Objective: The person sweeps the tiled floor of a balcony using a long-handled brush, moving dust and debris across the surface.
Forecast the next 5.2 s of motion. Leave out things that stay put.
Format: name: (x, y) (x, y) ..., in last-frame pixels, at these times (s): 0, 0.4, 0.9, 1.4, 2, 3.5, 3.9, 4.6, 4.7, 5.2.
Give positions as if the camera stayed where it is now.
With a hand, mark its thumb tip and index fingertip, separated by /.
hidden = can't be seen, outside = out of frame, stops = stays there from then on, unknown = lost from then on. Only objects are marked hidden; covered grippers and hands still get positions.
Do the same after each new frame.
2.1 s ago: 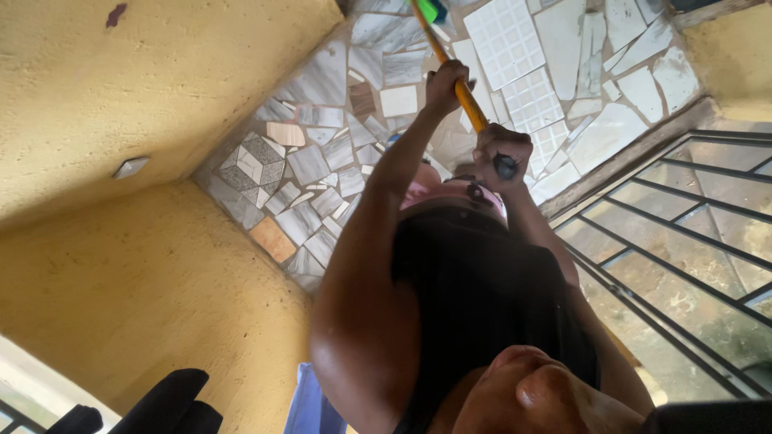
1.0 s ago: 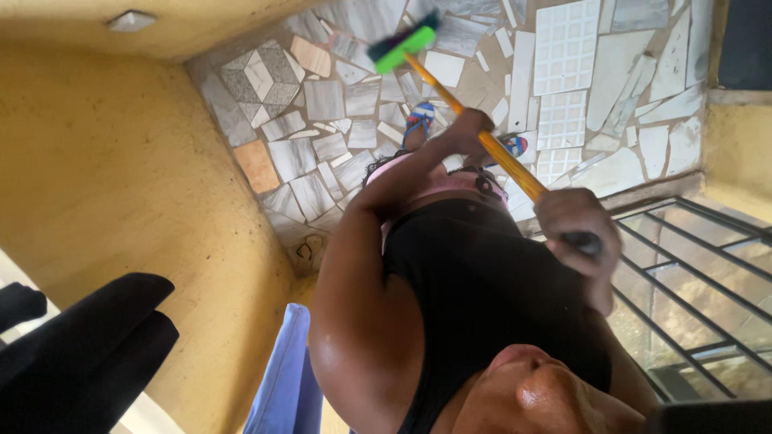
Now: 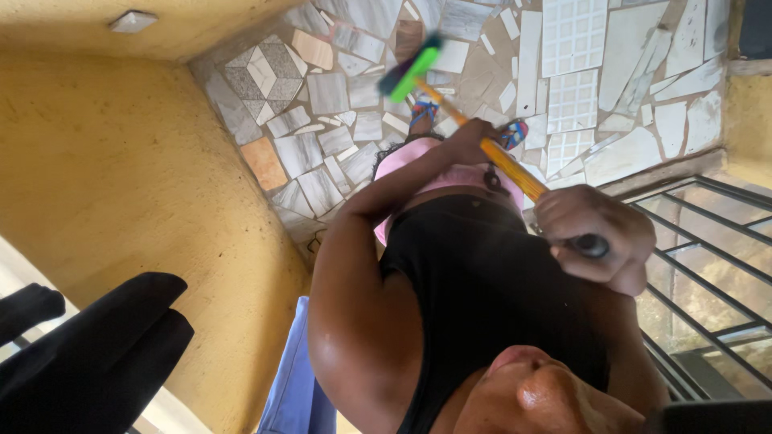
green broom with long yellow handle: (468, 127) (447, 136) (443, 167) (399, 172) (221, 151) (319, 233) (331, 262) (294, 268) (279, 272) (327, 295)
left hand: (492, 150)/(497, 138) (488, 146)/(488, 135) (492, 126)/(476, 129) (468, 117)/(451, 105) (274, 101)/(262, 107) (323, 162)/(333, 170) (331, 218)/(331, 220) (297, 194)/(303, 195) (282, 203)/(291, 209) (321, 229)/(330, 230)
right hand: (544, 243)/(545, 232) (578, 293)/(587, 289) (548, 287)/(552, 279) (521, 270)/(532, 249) (254, 198)/(270, 195) (343, 265)/(340, 243) (366, 264)/(361, 256) (306, 320)/(308, 294) (302, 306)/(303, 290) (277, 344)/(282, 318)

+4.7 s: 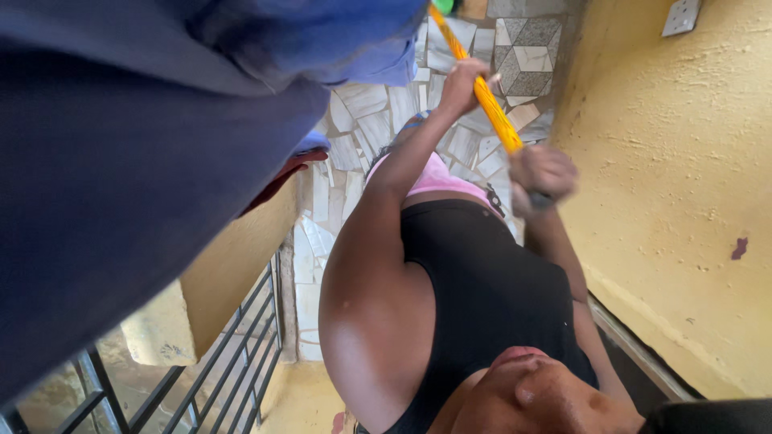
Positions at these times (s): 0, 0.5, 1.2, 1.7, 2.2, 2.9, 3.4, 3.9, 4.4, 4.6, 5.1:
green broom with long yellow handle: (467, 65) (418, 119) (401, 240) (421, 210) (400, 284) (361, 250) (440, 263) (471, 283) (447, 271) (418, 263) (438, 348)
left hand: (498, 84)/(483, 85) (454, 116)/(445, 122) (431, 212)/(423, 217) (449, 182)/(444, 180) (437, 246)/(422, 253) (396, 222)/(386, 222) (468, 227)/(457, 225) (487, 252)/(483, 244) (465, 232)/(457, 232) (432, 226)/(428, 228) (452, 300)/(443, 302)
right hand: (512, 177)/(524, 185) (532, 167)/(542, 178) (493, 320)/(500, 314) (466, 323)/(479, 315) (482, 393)/(496, 384) (404, 316)/(411, 319) (498, 398)/(505, 389) (539, 365)/(542, 366) (519, 376)/(525, 365) (456, 355)/(462, 351) (520, 419)/(521, 410)

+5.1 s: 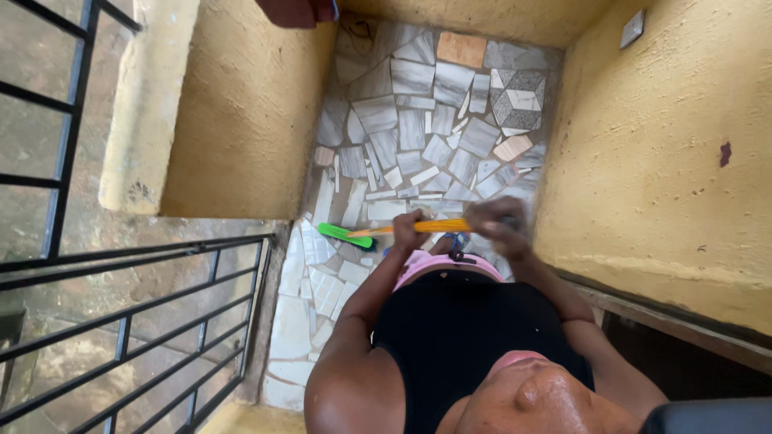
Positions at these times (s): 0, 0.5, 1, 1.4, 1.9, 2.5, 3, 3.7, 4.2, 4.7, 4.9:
green broom with long yellow handle: (408, 227) (470, 155) (422, 181) (464, 53) (470, 50) (471, 32) (469, 41) (482, 28) (497, 14) (474, 51) (498, 50)
left hand: (432, 220)/(422, 221) (491, 165)/(482, 161) (436, 188)/(432, 180) (473, 87)/(467, 83) (487, 91)/(480, 86) (480, 76)/(472, 69) (476, 105)/(477, 97) (490, 96)/(479, 92) (512, 57)/(501, 53) (479, 126)/(481, 116) (501, 122)/(497, 119)
right hand: (490, 227)/(492, 228) (491, 191)/(496, 201) (507, 149)/(506, 165) (496, 78)/(501, 88) (541, 16)/(533, 35) (500, 18)/(502, 30) (563, 24)/(554, 43) outside/(497, 6) (477, 21)/(488, 33) (564, 7)/(554, 26) (591, 31)/(578, 42)

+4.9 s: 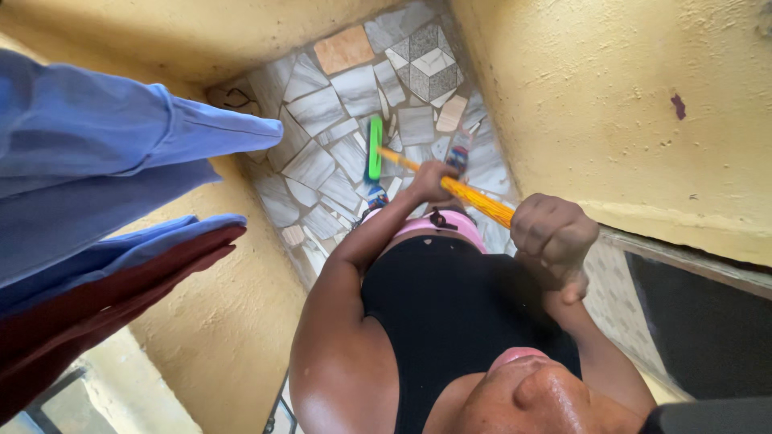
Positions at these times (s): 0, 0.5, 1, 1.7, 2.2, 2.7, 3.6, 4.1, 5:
green broom with long yellow handle: (434, 177) (480, 96) (526, 109) (449, 163) (440, 186) (414, 249) (397, 248) (396, 323) (406, 210)
left hand: (460, 187)/(454, 183) (500, 116)/(485, 112) (541, 107)/(528, 113) (460, 154)/(456, 154) (458, 157)/(448, 165) (426, 225)/(418, 216) (408, 212)/(400, 225) (406, 292)/(401, 294) (422, 187)/(414, 193)
right hand: (574, 297)/(549, 258) (525, 161)/(532, 165) (763, 81)/(701, 93) (544, 111)/(541, 129) (562, 225)/(546, 228) (474, 253)/(470, 259) (447, 319)/(452, 315) (410, 252)/(422, 263) (467, 239)/(470, 238)

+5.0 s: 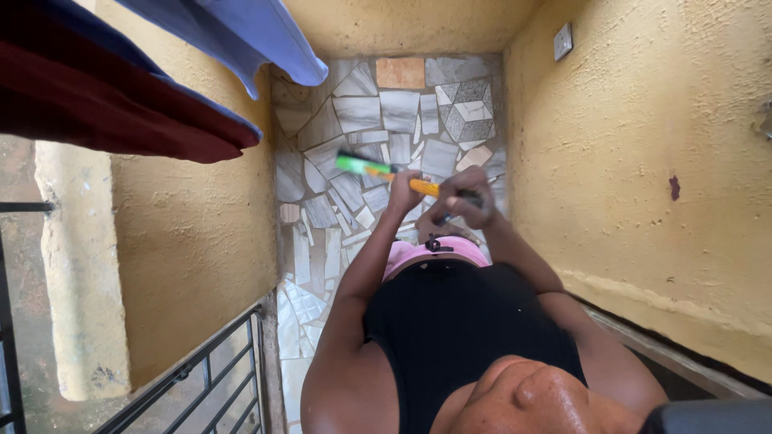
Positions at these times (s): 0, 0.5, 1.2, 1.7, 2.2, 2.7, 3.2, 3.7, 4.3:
green broom with long yellow handle: (407, 182) (435, 155) (461, 133) (424, 146) (400, 178) (410, 152) (435, 130) (495, 141) (460, 161)
left hand: (428, 182)/(418, 185) (455, 157)/(449, 157) (486, 151)/(481, 143) (451, 160)/(444, 157) (426, 191)/(419, 185) (443, 156)/(429, 162) (455, 155)/(455, 143) (511, 162)/(514, 156) (480, 172)/(478, 170)
right hand: (452, 202)/(455, 206) (557, 129)/(555, 132) (531, 119)/(533, 125) (469, 192)/(473, 203) (438, 195)/(436, 210) (439, 207)/(446, 213) (466, 152)/(466, 159) (580, 151)/(580, 157) (536, 140)/(543, 144)

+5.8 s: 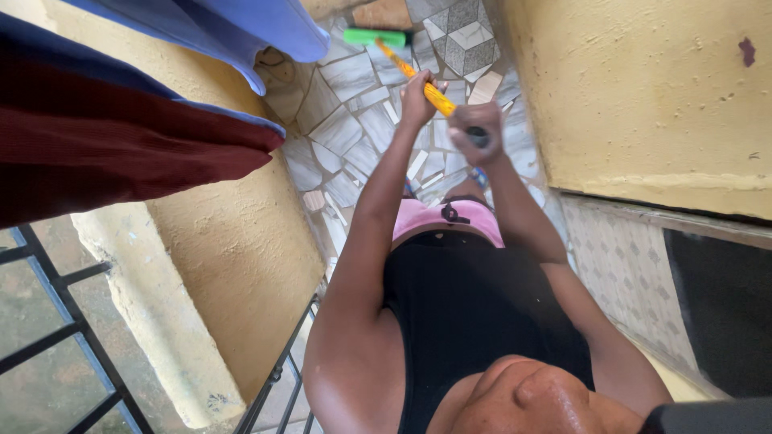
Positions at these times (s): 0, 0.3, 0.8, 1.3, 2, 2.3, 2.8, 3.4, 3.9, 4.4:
green broom with long yellow handle: (421, 84) (423, 125) (393, 106) (399, 142) (380, 139) (384, 176) (340, 156) (411, 222) (416, 124) (496, 142)
left hand: (443, 88)/(433, 89) (449, 133)/(440, 130) (420, 111)/(409, 113) (425, 136)/(411, 142) (395, 127)/(385, 138) (398, 160)/(391, 159) (354, 140)/(344, 152) (413, 199)/(409, 203) (426, 110)/(414, 123) (510, 143)/(509, 135)
right hand: (449, 136)/(462, 139) (477, 157)/(499, 158) (435, 168)/(443, 168) (443, 145)/(457, 150) (410, 163)/(418, 166) (413, 144)/(420, 152) (365, 209)/(375, 201) (411, 183)/(422, 184) (468, 194)/(480, 195) (531, 135)/(535, 141)

